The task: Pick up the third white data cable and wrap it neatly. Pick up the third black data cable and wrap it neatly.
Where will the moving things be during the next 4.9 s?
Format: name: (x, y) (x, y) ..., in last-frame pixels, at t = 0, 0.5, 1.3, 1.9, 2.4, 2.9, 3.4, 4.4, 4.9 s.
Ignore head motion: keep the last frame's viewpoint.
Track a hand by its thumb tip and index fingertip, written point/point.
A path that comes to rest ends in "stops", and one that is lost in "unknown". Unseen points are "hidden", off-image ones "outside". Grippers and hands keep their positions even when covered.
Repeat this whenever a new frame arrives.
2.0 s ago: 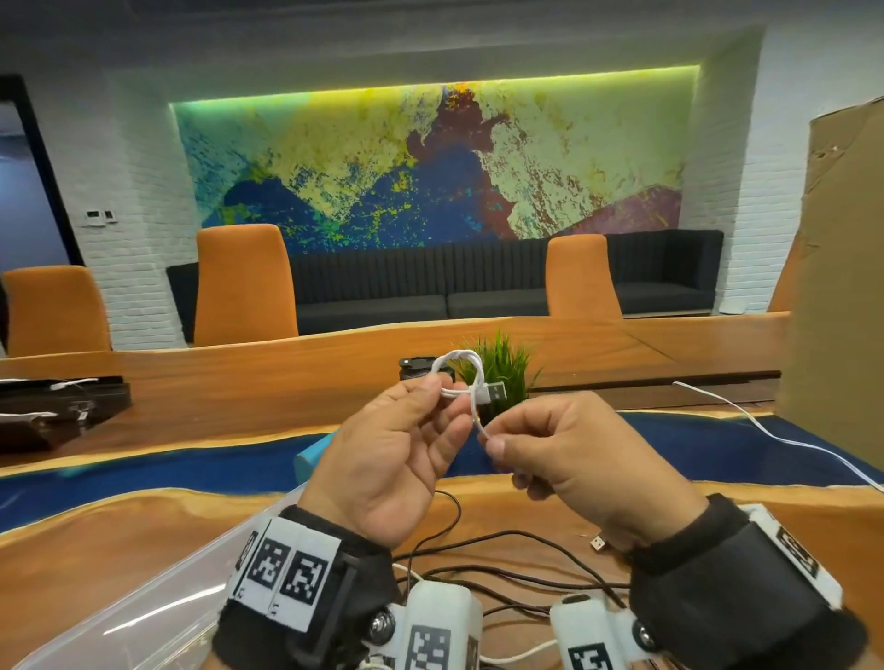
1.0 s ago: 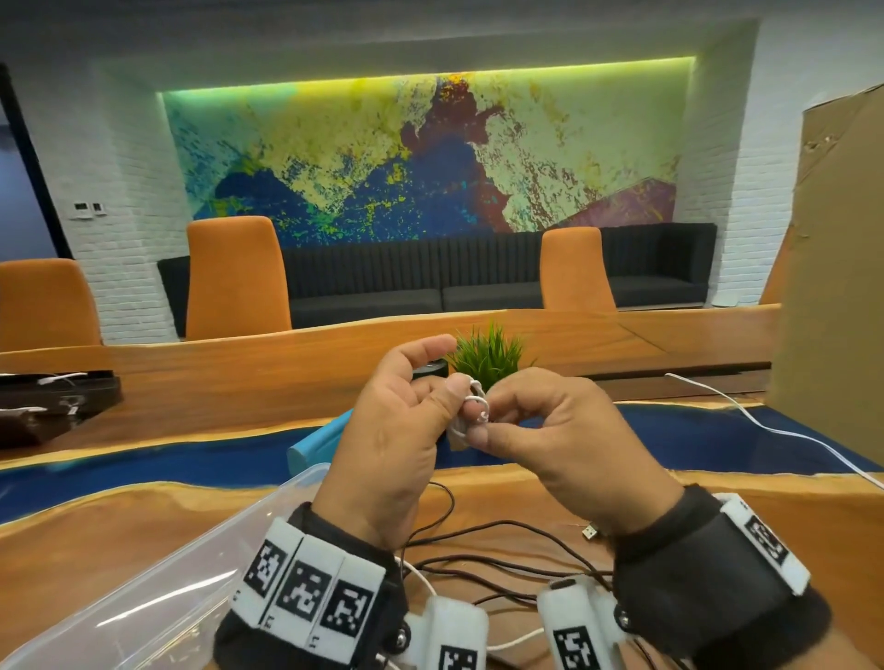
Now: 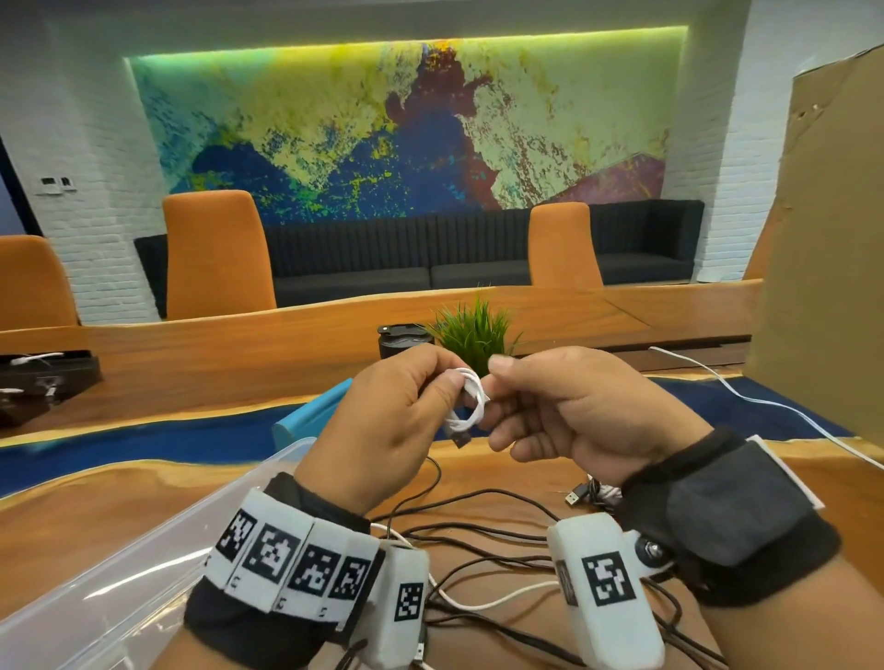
short white USB cable: (467, 401) (467, 399) (466, 377) (496, 390) (652, 386) (652, 493) stops
short black USB cable: hidden hidden hidden hidden hidden hidden hidden (501, 193) (467, 353)
left hand: (462, 370)/(476, 384) (438, 387)/(465, 407) (441, 357)/(464, 370) (486, 369)/(500, 376) (486, 370)/(495, 360) (423, 534)/(409, 548) (446, 579)/(429, 584) (415, 251)/(447, 264) (457, 364)/(478, 355)
right hand: (483, 369)/(473, 404) (493, 391)/(480, 382) (486, 372)/(465, 370) (501, 364)/(489, 362) (656, 368)/(655, 375) (643, 435)/(626, 414) (575, 504)/(556, 493) (501, 193)/(497, 213) (485, 401)/(492, 422)

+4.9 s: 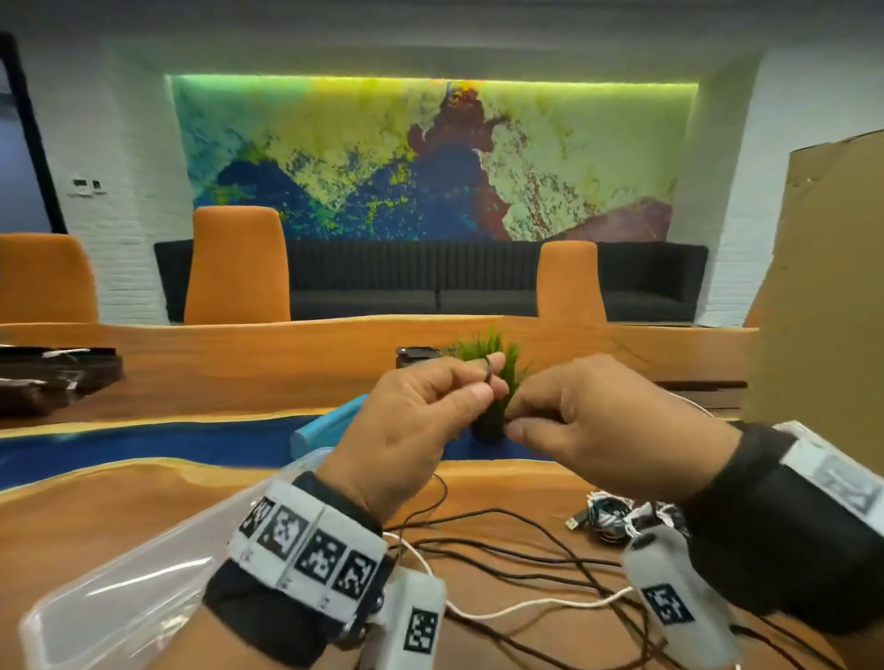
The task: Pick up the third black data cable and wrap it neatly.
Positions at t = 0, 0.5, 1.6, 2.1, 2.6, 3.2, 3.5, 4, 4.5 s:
short black USB cable: (492, 380) (469, 425) (493, 379) (416, 356) (482, 370) (483, 374) (433, 382) (486, 405) (476, 400)
left hand: (482, 389)/(500, 382) (462, 388)/(481, 392) (463, 372)/(483, 372) (383, 339)/(415, 360) (451, 365)/(473, 375) (454, 362)/(465, 374) (409, 360)/(423, 364) (469, 382)/(489, 404) (459, 381)/(468, 364)
right hand: (505, 423)/(509, 442) (484, 456)/(484, 473) (513, 385)/(497, 380) (540, 381)/(520, 379) (523, 384)/(515, 377) (488, 405)/(472, 390) (486, 451)/(476, 448) (503, 395)/(494, 402) (504, 401)/(496, 399)

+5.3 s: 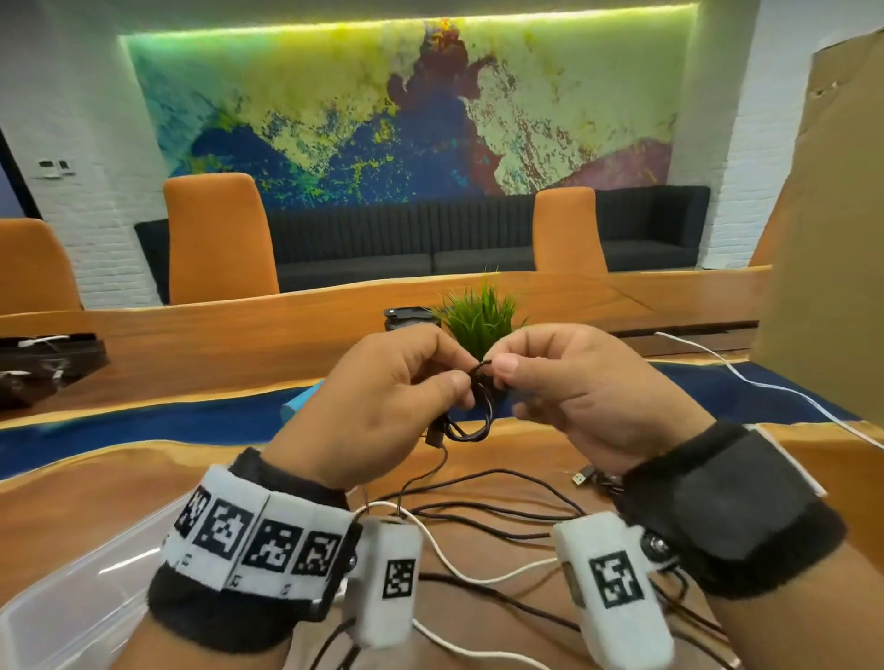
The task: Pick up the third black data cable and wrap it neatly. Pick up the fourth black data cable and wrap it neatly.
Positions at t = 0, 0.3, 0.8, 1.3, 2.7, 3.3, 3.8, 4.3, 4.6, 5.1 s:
short black USB cable: (468, 407) (483, 387) (495, 376) (492, 367) (513, 382) (618, 366) (670, 459) stops
long thin black USB cable: (431, 471) (431, 471) (431, 471) (431, 471) (431, 471) (431, 471) (431, 471) (431, 471) (366, 522) (512, 274)
left hand: (463, 379)/(480, 375) (464, 359)/(476, 337) (477, 356)/(489, 347) (479, 360)/(493, 374) (487, 345)/(517, 361) (477, 339)/(487, 330) (293, 281)/(311, 288) unknown
right hand: (496, 363)/(486, 371) (488, 362)/(479, 357) (503, 363)/(490, 363) (487, 382)/(485, 375) (513, 360)/(510, 346) (622, 335)/(619, 343) (641, 396)/(631, 392) (322, 567)/(295, 566) (312, 553)/(300, 555) (463, 260)/(462, 262)

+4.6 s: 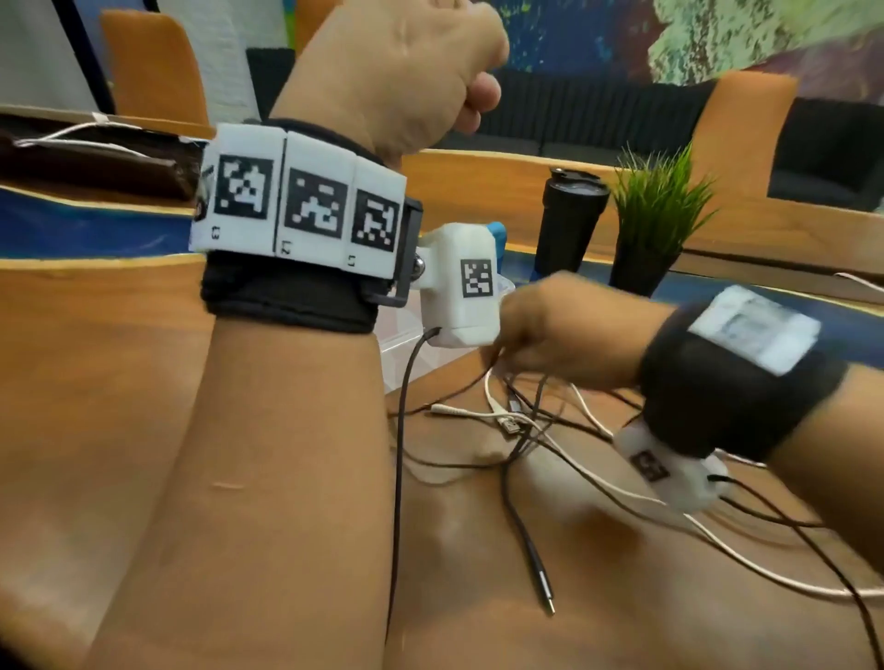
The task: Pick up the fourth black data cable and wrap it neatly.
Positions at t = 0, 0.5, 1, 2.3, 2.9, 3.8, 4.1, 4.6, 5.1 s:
long thin black USB cable: (483, 373) (741, 144) (715, 205) (681, 203) (613, 207) (636, 236) (635, 235) (636, 222) (646, 234)
right hand: (492, 368)/(476, 367) (784, 73)/(770, 81) (778, 125)/(758, 139) (835, 142)/(795, 158) (727, 217)/(701, 238) (757, 175)/(753, 121) (775, 162)/(761, 101) (791, 163)/(783, 120) (785, 171)/(771, 159)

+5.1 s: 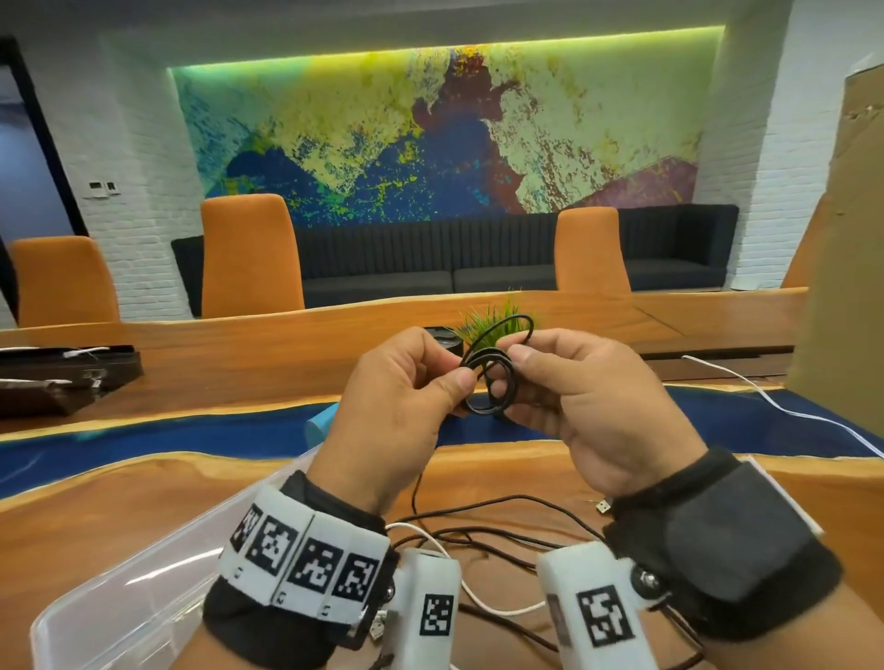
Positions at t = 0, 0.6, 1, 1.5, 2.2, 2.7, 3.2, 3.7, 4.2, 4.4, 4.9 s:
long thin black USB cable: (489, 378) (492, 358) (426, 358) (472, 359) (464, 346) (511, 349) (368, 339) (488, 397) (471, 388) (465, 394) (500, 431)
left hand: (465, 374)/(462, 374) (465, 358)/(465, 366) (399, 341)/(397, 350) (443, 352)/(443, 355) (436, 340)/(432, 347) (480, 367)/(470, 369) (347, 340)/(350, 336) (465, 376)/(471, 365) (454, 366)/(463, 361) (458, 364)/(463, 362) (496, 416)/(499, 409)
right hand: (516, 352)/(501, 347) (481, 386)/(493, 345) (531, 370)/(512, 369) (552, 347)/(533, 339) (472, 361)/(487, 370) (495, 358)/(494, 372) (488, 381)/(487, 395) (499, 397)/(515, 416) (497, 385)/(492, 404) (480, 385)/(472, 376) (509, 383)/(502, 390)

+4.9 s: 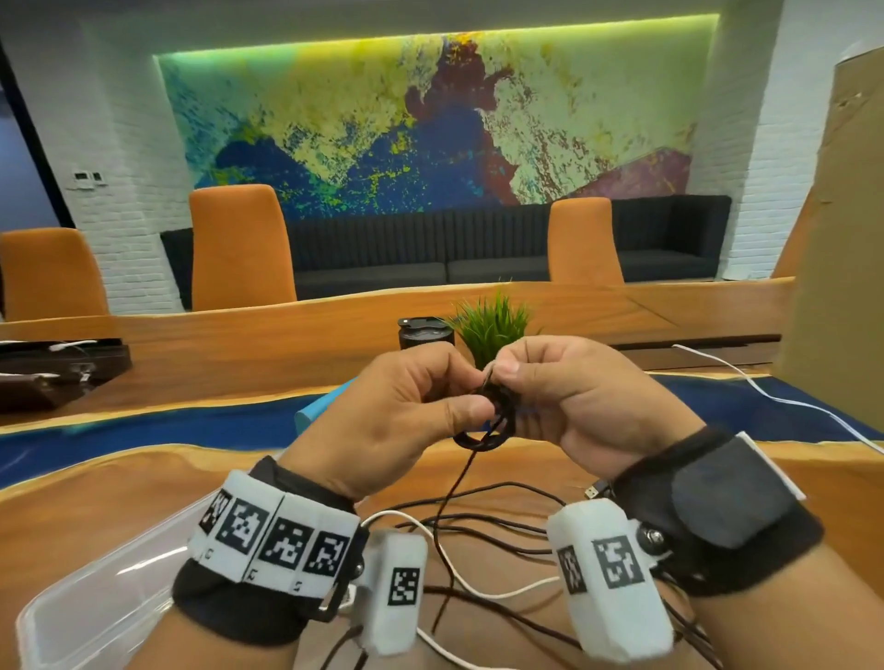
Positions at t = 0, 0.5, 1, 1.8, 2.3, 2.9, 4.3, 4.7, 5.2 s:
long thin black USB cable: (485, 417) (448, 415) (458, 390) (468, 366) (465, 405) (480, 372) (485, 384) (472, 388) (483, 416)
left hand: (481, 402)/(484, 395) (440, 392)/(454, 398) (432, 377)/(445, 373) (450, 355)/(447, 359) (445, 401)/(452, 396) (458, 363)/(458, 358) (469, 370)/(470, 367) (458, 365)/(431, 309) (481, 407)/(490, 395)
right hand: (494, 369)/(487, 376) (513, 364)/(515, 374) (524, 337)/(520, 334) (479, 380)/(478, 338) (552, 341)/(544, 345) (504, 368)/(476, 339) (491, 358)/(479, 363) (479, 369)/(463, 364) (496, 360)/(481, 370)

